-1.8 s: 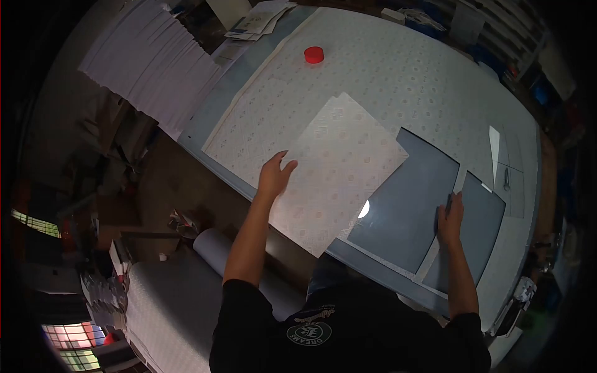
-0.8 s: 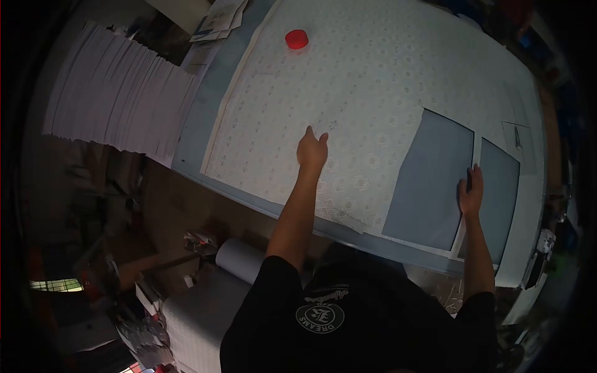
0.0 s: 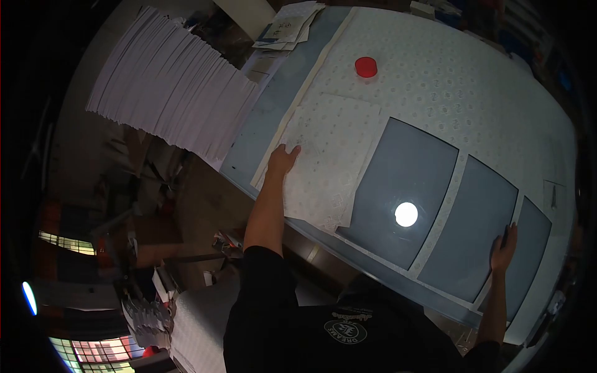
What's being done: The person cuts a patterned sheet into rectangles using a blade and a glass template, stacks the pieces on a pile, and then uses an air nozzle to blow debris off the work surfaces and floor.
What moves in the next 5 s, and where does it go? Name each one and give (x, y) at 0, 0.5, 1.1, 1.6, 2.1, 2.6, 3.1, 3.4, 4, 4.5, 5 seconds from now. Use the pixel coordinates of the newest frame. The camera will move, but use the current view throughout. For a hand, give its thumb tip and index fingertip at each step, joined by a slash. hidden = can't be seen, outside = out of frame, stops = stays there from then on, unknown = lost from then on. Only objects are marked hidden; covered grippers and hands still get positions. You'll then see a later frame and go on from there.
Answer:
stack of patterned rectangular sheets: (328, 160) (325, 159) (363, 190) (444, 315) (437, 269) (411, 263) (413, 249) (417, 249) (419, 255) (347, 231) (185, 137)
small dark cutting blade: (506, 236) (506, 235) (504, 235) (511, 253) hidden hidden hidden hidden hidden hidden (322, 209)
left hand: (299, 148)/(282, 144) (299, 149)/(279, 143) (323, 190)/(334, 176) (430, 286)/(443, 282) (415, 274)/(423, 263) (330, 245)/(325, 213) (352, 243)/(347, 233) (362, 250)/(357, 240) (340, 280)/(335, 258) (277, 259)/(282, 243) (154, 183)/(151, 166)
right hand: (503, 237)/(510, 226) (502, 239)/(509, 227) (501, 239)/(508, 227) (529, 263)/(514, 237) (474, 282)/(482, 268) (465, 273)/(472, 266) (463, 268)/(469, 263) (464, 267)/(469, 257) (464, 282)/(468, 267) (423, 266)/(430, 244) (326, 195)/(321, 198)

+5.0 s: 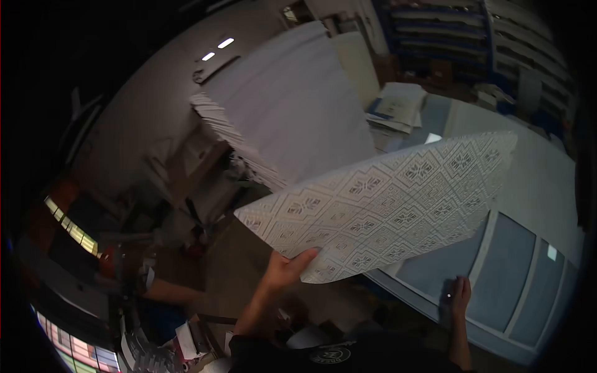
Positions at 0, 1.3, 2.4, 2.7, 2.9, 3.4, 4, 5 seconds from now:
stack of patterned rectangular sheets: (382, 207) (248, 49) hidden hidden hidden hidden hidden hidden
left hand: (307, 253)/(301, 228) (203, 70)/(204, 74) (388, 301)/(391, 292) (457, 359)/(460, 353) outside/(490, 372) unknown
right hand: (459, 279)/(452, 281) (452, 282)/(450, 285) (446, 327)/(445, 325) outside unknown

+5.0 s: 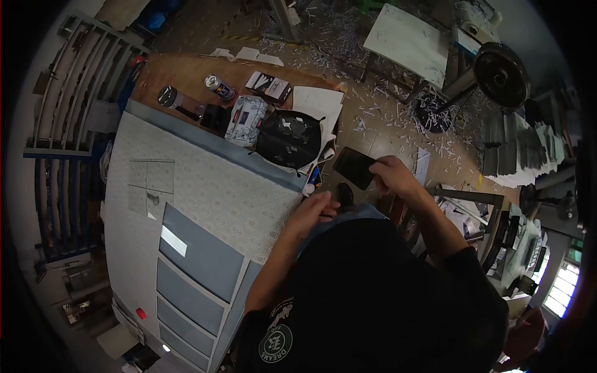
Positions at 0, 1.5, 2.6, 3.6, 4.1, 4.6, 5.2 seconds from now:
black smartphone: (355, 168) (355, 185) (330, 159) hidden hidden hidden hidden
left hand: (329, 195)/(334, 198) (259, 191)/(262, 189) (258, 199)/(257, 199) (314, 95)/(317, 104) (333, 33)/(332, 38) outside outside
right hand: (372, 169)/(375, 179) (375, 177)/(344, 184) (334, 147)/(320, 159) (418, 182)/(419, 182) (433, 100)/(431, 104) (394, 44)/(394, 47) outside

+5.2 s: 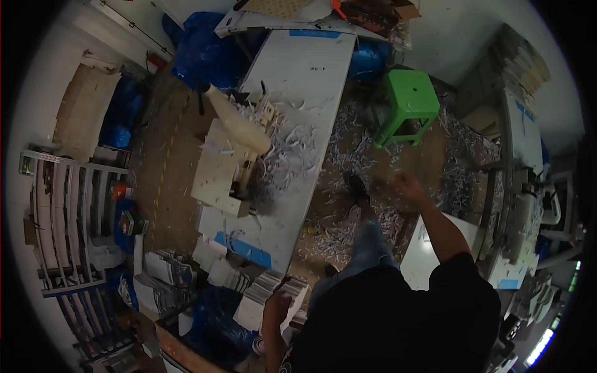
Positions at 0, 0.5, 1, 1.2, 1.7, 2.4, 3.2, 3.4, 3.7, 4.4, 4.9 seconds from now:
orange air blow gun with hose: (340, 9) outside outside outside (347, 191) (308, 322) (312, 318) (313, 333) (382, 332) (421, 352) (493, 344)
left hand: (289, 296)/(284, 292) (298, 286)/(300, 290) (294, 272)/(297, 277) (284, 271)/(287, 274) (252, 271)/(252, 266) (278, 328)/(280, 327) (274, 329)/(276, 330) (270, 322)/(273, 322) (269, 308)/(269, 307) (278, 294)/(276, 294) (272, 290)/(270, 286)
right hand: (396, 179)/(393, 181) (346, 27)/(353, 20) (346, 17)/(352, 14) (348, 2)/(355, 5) (394, 209)/(386, 193) (354, 280)/(356, 269) (350, 279)/(355, 270) (349, 297)/(353, 288) (361, 300)/(365, 294) (414, 325)/(406, 325) (493, 312)/(479, 309)

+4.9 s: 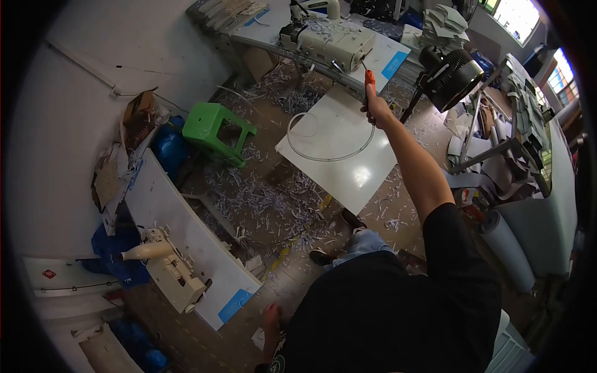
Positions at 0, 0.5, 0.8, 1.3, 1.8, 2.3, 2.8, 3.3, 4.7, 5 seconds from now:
orange air blow gun with hose: (369, 83) (343, 45) (364, 39) (400, 64) (350, 32) (306, 36) (282, 40) (305, 70) (317, 197) (268, 227)
left hand: (278, 305)/(279, 305) (317, 300)/(311, 298) (309, 300)/(304, 298) (291, 290)/(287, 290) (284, 291)/(286, 293) (316, 311)/(312, 307) (316, 316)/(318, 316) (319, 309)/(317, 308) (323, 290)/(318, 289) (348, 298)/(350, 297)
right hand: (368, 85)/(364, 105) (342, 47)/(346, 68) (362, 36)/(356, 53) (402, 63)/(397, 76) (351, 33)/(355, 50) (304, 42)/(314, 47) (279, 48)/(287, 49) (305, 78)/(316, 91) (326, 197)/(332, 198) (279, 229)/(287, 220)

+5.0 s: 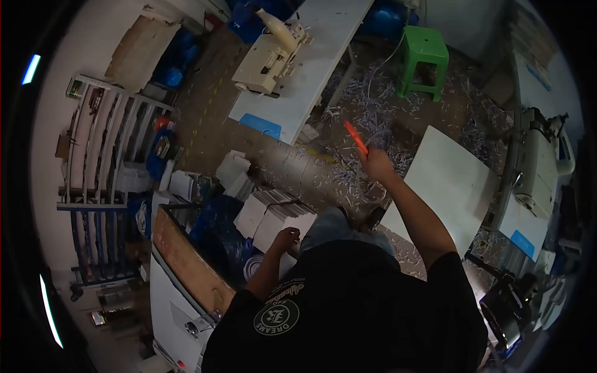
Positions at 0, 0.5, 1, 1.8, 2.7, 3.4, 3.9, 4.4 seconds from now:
orange air blow gun with hose: (356, 139) (348, 212) (380, 261) (390, 310) (371, 300) (346, 303) (385, 302) (367, 335)
left hand: (298, 232)/(298, 233) (305, 277)/(309, 280) (319, 299)/(318, 296) outside outside (324, 371)/(322, 366) (309, 370)/(310, 367) outside
right hand: (357, 150)/(367, 156) (353, 224)/(362, 209) (387, 266)/(386, 250) (397, 309)/(396, 300) (376, 306)/(380, 293) (352, 310)/(355, 296) (373, 308)/(375, 302) (374, 332)/(371, 332)

